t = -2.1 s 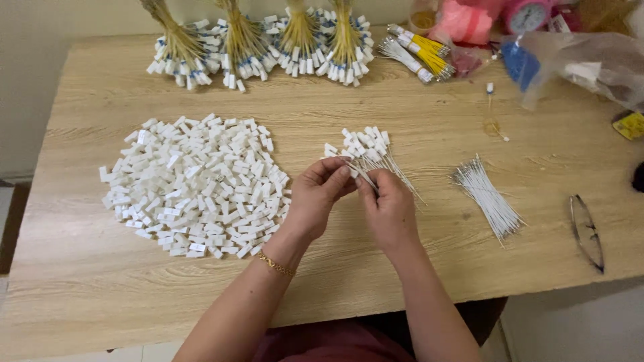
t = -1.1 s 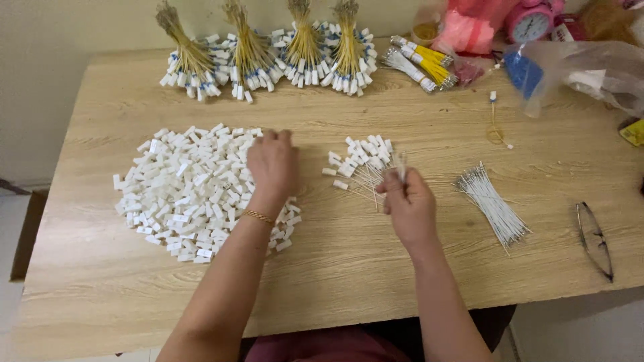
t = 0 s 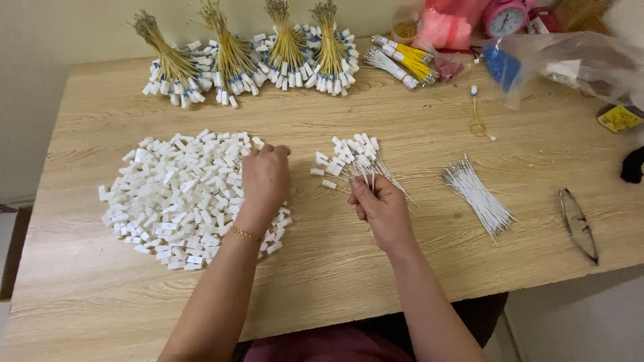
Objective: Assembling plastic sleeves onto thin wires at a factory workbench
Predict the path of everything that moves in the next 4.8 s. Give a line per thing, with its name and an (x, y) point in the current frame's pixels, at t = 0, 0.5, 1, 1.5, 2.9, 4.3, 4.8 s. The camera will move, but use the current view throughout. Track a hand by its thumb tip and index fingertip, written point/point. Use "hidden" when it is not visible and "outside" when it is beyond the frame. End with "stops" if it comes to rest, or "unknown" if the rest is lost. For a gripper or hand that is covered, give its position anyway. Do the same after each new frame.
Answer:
small bunch of thin white wires: (368, 185) (364, 187) (370, 183) (367, 185) (364, 187) (397, 174) (373, 182)
left hand: (283, 163)/(286, 158) (341, 176)/(343, 174) (337, 173)/(339, 163) (330, 172)/(336, 155) (329, 170)/(337, 174) (297, 172)/(288, 161) (325, 165)/(325, 154)
right hand: (355, 181)/(352, 185) (349, 185)/(351, 188) (356, 180)/(355, 183) (350, 182)/(351, 185) (351, 188)/(352, 194) (385, 173)/(382, 174) (360, 181)/(354, 180)

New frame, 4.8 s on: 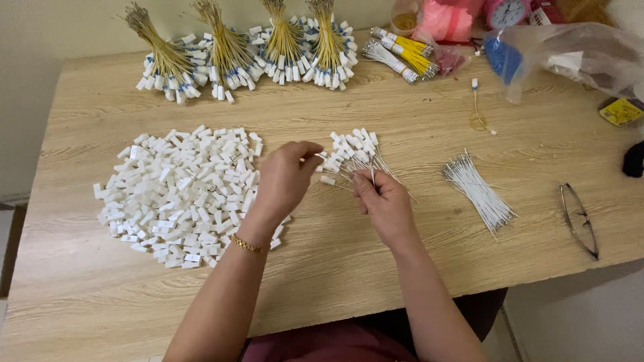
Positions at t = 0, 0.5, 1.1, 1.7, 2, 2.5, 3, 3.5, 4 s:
small bunch of thin white wires: (371, 177) (366, 180) (369, 182) (371, 180) (376, 178) (372, 181) (373, 183) (365, 198) (364, 183)
white plastic sleeve: (321, 156) (335, 184) (340, 188) (341, 189) (344, 187) (340, 185) (343, 186) (338, 189) (328, 192)
left hand: (322, 160)/(323, 149) (341, 167)/(339, 163) (346, 170)/(344, 169) (346, 170)/(345, 170) (347, 170)/(348, 172) (345, 170)/(347, 171) (347, 169)/(350, 170) (345, 171)/(348, 169) (335, 174)/(337, 171)

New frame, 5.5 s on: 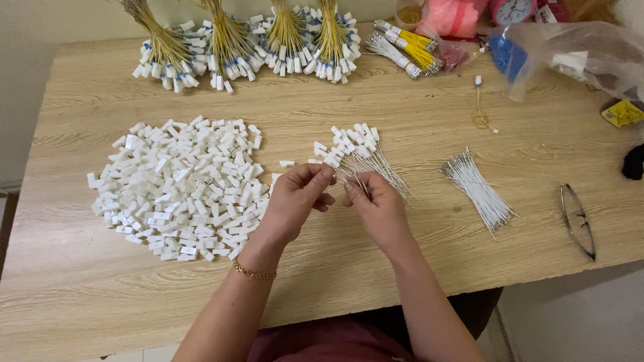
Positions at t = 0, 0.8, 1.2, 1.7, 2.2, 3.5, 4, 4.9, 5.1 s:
small bunch of thin white wires: (360, 186) (361, 186) (371, 181) (368, 190) (365, 183) (365, 187) (362, 185) (367, 182) (375, 181)
left hand: (329, 169)/(332, 172) (341, 178)/(343, 188) (338, 182)/(339, 189) (337, 181)/(337, 177) (334, 176)/(340, 175) (333, 173)/(329, 168) (337, 170)/(333, 166) (345, 166)/(340, 165) (345, 167)/(340, 163)
right hand: (347, 185)/(347, 186) (352, 177)/(348, 186) (364, 173)/(358, 184) (349, 182)/(350, 183) (353, 182)/(350, 191) (351, 180)/(351, 192) (352, 185)/(351, 193) (356, 179)/(354, 189) (365, 177)/(362, 185)

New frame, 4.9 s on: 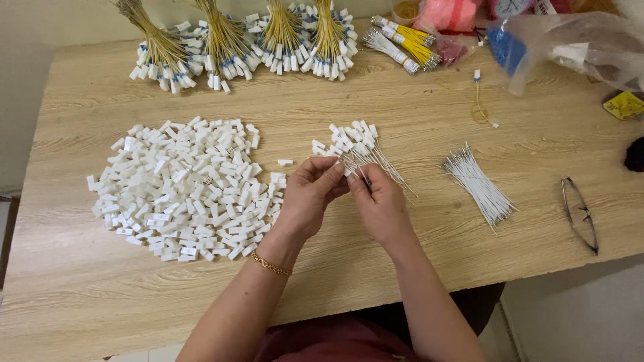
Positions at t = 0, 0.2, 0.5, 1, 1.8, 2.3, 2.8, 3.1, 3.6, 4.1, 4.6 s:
small bunch of thin white wires: (363, 179) (372, 177) (401, 161) (389, 171) (370, 186) (369, 185) (369, 187) (368, 184) (366, 187) (363, 185) (358, 184)
white plastic sleeve: (348, 171) (349, 169) (335, 148) hidden hidden hidden hidden hidden hidden hidden hidden
white plastic sleeve: (285, 162) (285, 162) (285, 162) (285, 162) (289, 157) (303, 162) (320, 168) (332, 173) (333, 175) (336, 180) (340, 179)
left hand: (341, 164)/(337, 162) (342, 165)/(337, 161) (335, 142)/(329, 138) (369, 160)/(376, 154) (288, 160)/(287, 155) (339, 181)/(348, 174) (340, 179)/(346, 177) (325, 164)/(333, 167) (327, 167)/(334, 167) (331, 170)/(337, 171) (336, 171)/(341, 174)
right hand: (353, 176)/(351, 186) (362, 174)/(359, 182) (395, 163)/(388, 165) (358, 192)/(348, 190) (359, 179)/(355, 184) (355, 182)/(352, 182) (349, 184)/(353, 181) (355, 182)/(352, 184) (353, 184)/(350, 193) (352, 182)/(351, 186) (357, 181)/(353, 188)

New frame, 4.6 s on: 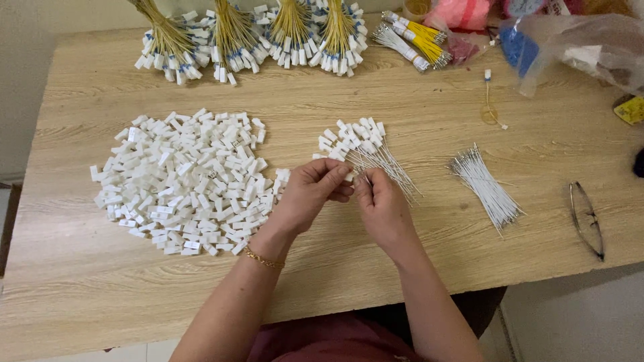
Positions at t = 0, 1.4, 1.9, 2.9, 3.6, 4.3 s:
small bunch of thin white wires: (366, 181) (381, 179) (370, 182) (364, 185) (366, 176) (377, 173)
white plastic sleeve: hidden hidden (329, 161) (341, 173) (348, 166) hidden
left hand: (344, 168)/(348, 171) (290, 169)/(286, 171) (326, 149)/(334, 144) (336, 155)/(334, 167) (345, 150)/(340, 160) (290, 171)/(286, 160)
right hand: (365, 178)/(361, 185) (365, 177)/(363, 180) (352, 182)/(353, 183) (349, 180)/(355, 178) (357, 172)/(357, 175) (369, 168)/(367, 171)

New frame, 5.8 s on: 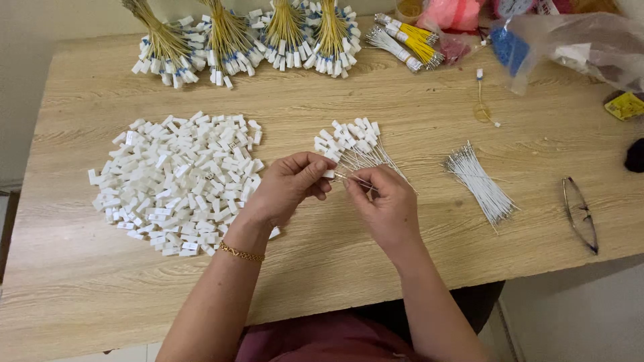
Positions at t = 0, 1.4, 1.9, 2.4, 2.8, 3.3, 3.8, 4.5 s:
small bunch of thin white wires: (360, 183) (355, 182) (351, 179) (356, 157) (346, 169) (354, 170) (354, 170) (357, 176)
left hand: (323, 162)/(332, 166) (335, 159)/(337, 165) (332, 157)/(333, 164) (277, 180)/(277, 172) (297, 166)/(295, 157) (331, 170)/(333, 157) (329, 166)/(329, 154) (327, 162)/(333, 157)
right hand: (348, 182)/(349, 182) (346, 180)/(348, 181) (341, 177)/(341, 176) (354, 162)/(351, 157) (343, 172)/(339, 170) (349, 170)/(345, 172) (347, 169)/(345, 171) (343, 171)/(347, 175)

